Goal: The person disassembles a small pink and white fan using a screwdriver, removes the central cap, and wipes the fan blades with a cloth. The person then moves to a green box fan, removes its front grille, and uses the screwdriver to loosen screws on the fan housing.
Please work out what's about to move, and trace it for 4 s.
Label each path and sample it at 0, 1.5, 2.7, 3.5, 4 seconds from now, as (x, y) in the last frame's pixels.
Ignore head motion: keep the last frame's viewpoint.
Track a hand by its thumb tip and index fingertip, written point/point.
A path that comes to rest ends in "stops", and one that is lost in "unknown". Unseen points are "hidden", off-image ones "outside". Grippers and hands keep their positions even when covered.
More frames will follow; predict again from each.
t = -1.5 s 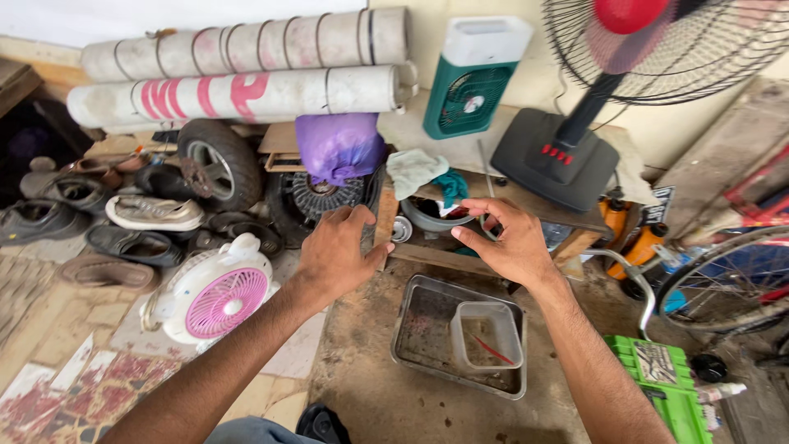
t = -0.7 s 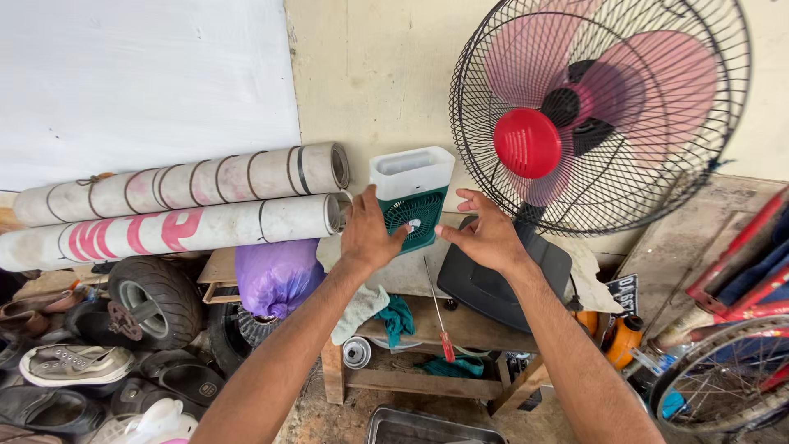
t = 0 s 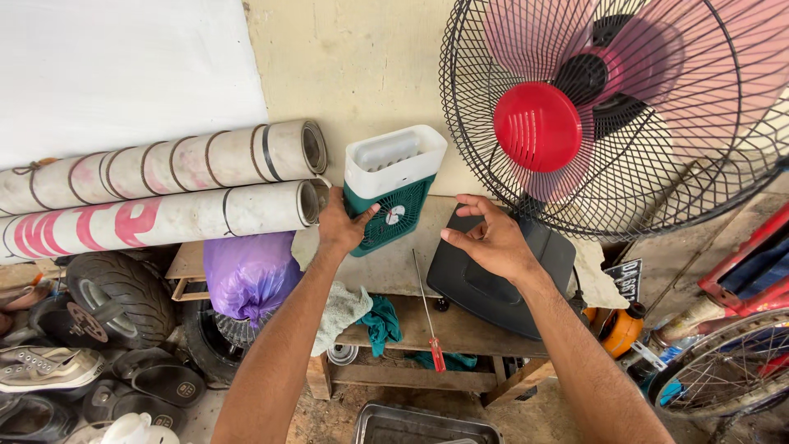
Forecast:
green and white box fan: (391, 191) outside outside outside outside
green fan grille: hidden (531, 422) outside outside outside
left hand: (377, 207)/(347, 196) outside outside/(426, 438) outside outside/(395, 440)
right hand: (446, 234)/(459, 201) outside outside/(497, 429) (475, 423)/(477, 412) outside

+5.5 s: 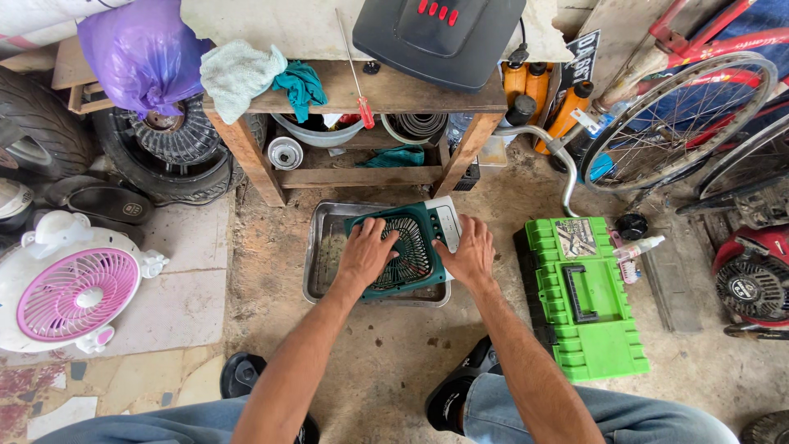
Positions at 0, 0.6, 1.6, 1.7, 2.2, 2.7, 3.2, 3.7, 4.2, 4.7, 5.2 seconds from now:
left hand: (396, 252)/(392, 230) (388, 247)/(395, 244) (379, 242)/(356, 248) stops
right hand: (438, 246)/(463, 217) (441, 243)/(458, 251) (403, 262)/(400, 239) (403, 260)/(399, 239) (393, 252)/(407, 253) (398, 254)/(408, 248) (394, 252)/(407, 248) (396, 248)/(411, 250) (398, 256)/(410, 252) (396, 250)/(412, 254) (405, 255)/(407, 251)

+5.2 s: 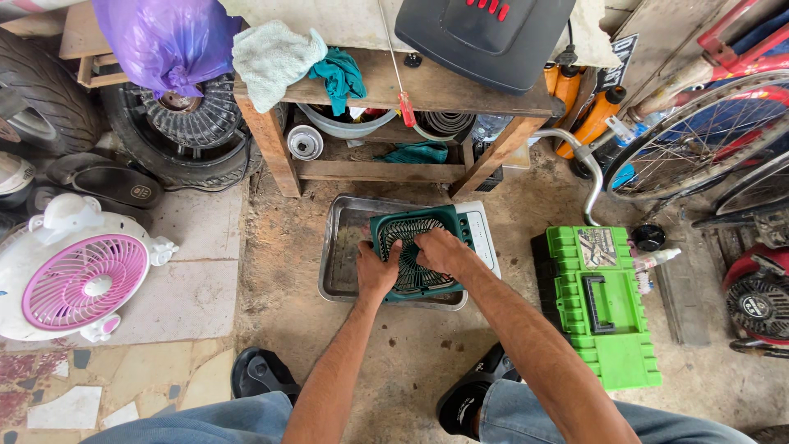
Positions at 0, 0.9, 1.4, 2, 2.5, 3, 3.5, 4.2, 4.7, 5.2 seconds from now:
green and white box fan: (432, 250) (430, 250) (434, 254) (442, 254) (442, 254) (442, 254) (442, 254) (440, 260) (428, 248) (416, 248)
green fan grille: (412, 254) (411, 251) (423, 253) (427, 253) (427, 253) (427, 253) (427, 253) (427, 260) (418, 248) (411, 250)
small green cap: hidden hidden hidden (526, 116) (523, 109) (518, 110) (526, 103) (530, 97) stops
black and red standing fan: (483, 35) (483, 35) (483, 35) (483, 35) outside outside outside stops
left hand: (400, 243)/(373, 246) (400, 243)/(373, 246) (404, 231)/(370, 217) (499, 111)/(491, 74) (503, 98)/(493, 62) (516, 93)/(502, 64) (501, 95)/(498, 67) (431, 222)/(422, 213) (393, 253)/(374, 221) (394, 271)/(357, 232)
right hand: (424, 257)/(426, 251) (422, 251)/(428, 243) (471, 226)/(474, 225) (535, 125)/(543, 115) (536, 116)/(537, 104) (534, 115)/(536, 104) (555, 110)/(547, 98) (460, 237)/(462, 220) (452, 258)/(491, 224) (444, 232)/(469, 201)

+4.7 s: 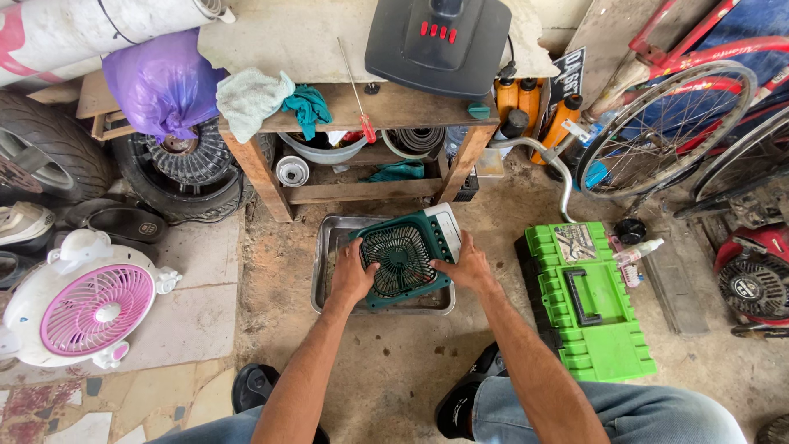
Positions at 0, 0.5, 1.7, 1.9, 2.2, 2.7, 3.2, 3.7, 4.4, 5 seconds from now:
green fan grille: (398, 258) (391, 259) (395, 258) (395, 257) (392, 252) (403, 245) (416, 228) (423, 200) (438, 77) (417, 49)
left hand: (378, 265)/(358, 237) (378, 281)/(341, 248) (371, 262)/(342, 261) (371, 264)/(343, 263) (364, 264)/(348, 262) (362, 233)/(355, 235) (368, 198)/(372, 212) (429, 241)/(429, 224) (428, 157)/(432, 132) (398, 116)/(409, 94)
right hand: (431, 265)/(466, 231) (421, 241)/(441, 211) (367, 278)/(380, 270) (368, 274)/(380, 266) (372, 267)/(383, 267) (419, 226)/(421, 229) (473, 207)/(466, 209) (479, 176)/(437, 205) (460, 118)/(451, 118) (429, 87)/(421, 109)

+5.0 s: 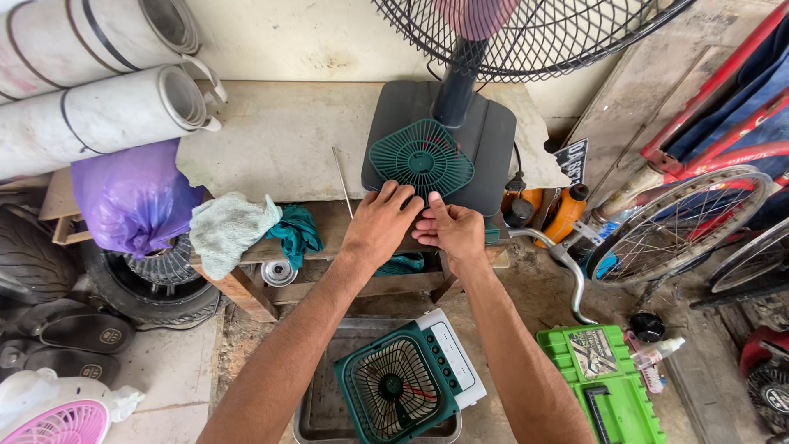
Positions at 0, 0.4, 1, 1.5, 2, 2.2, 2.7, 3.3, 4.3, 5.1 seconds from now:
green and white box fan: (407, 380) (407, 380) (407, 380) (410, 381) (402, 363) (402, 365) (404, 356) (403, 357) (405, 374) (405, 374)
red-handled screwdriver: (345, 191) (345, 191) (345, 191) (345, 191) (345, 191) (345, 191) (345, 191) (345, 191) (358, 199) (448, 287)
left hand: (399, 223)/(412, 202) (398, 223)/(413, 200) (423, 269)/(427, 251) (392, 339)/(388, 326) (366, 350)/(353, 322) (362, 354)/(352, 328) (384, 371)/(367, 350) (384, 366)/(358, 355) (351, 285)/(332, 275) (383, 298)/(372, 269)
right hand: (434, 197)/(425, 216) (434, 198)/(422, 215) (464, 234)/(443, 249) (449, 336)/(468, 319) (438, 382)/(469, 340) (438, 374)/(466, 336) (440, 343)/(452, 294) (434, 331)/(431, 284) (380, 235)/(365, 250) (521, 302)/(527, 329)

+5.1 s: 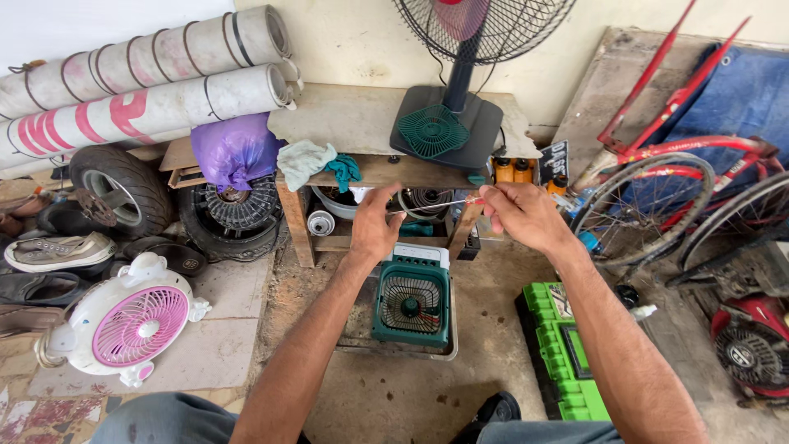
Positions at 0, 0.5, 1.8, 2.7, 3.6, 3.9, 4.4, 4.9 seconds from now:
red-handled screwdriver: (446, 203) (451, 217) (392, 245) (384, 252) stops
left hand: (403, 211)/(397, 187) (409, 243)/(413, 239) (391, 285)/(380, 267) stops
right hand: (486, 189)/(492, 215) (483, 188)/(480, 198) (389, 233)/(393, 228) (378, 235)/(394, 230) (383, 232)/(400, 227) (388, 236)/(392, 231) stops

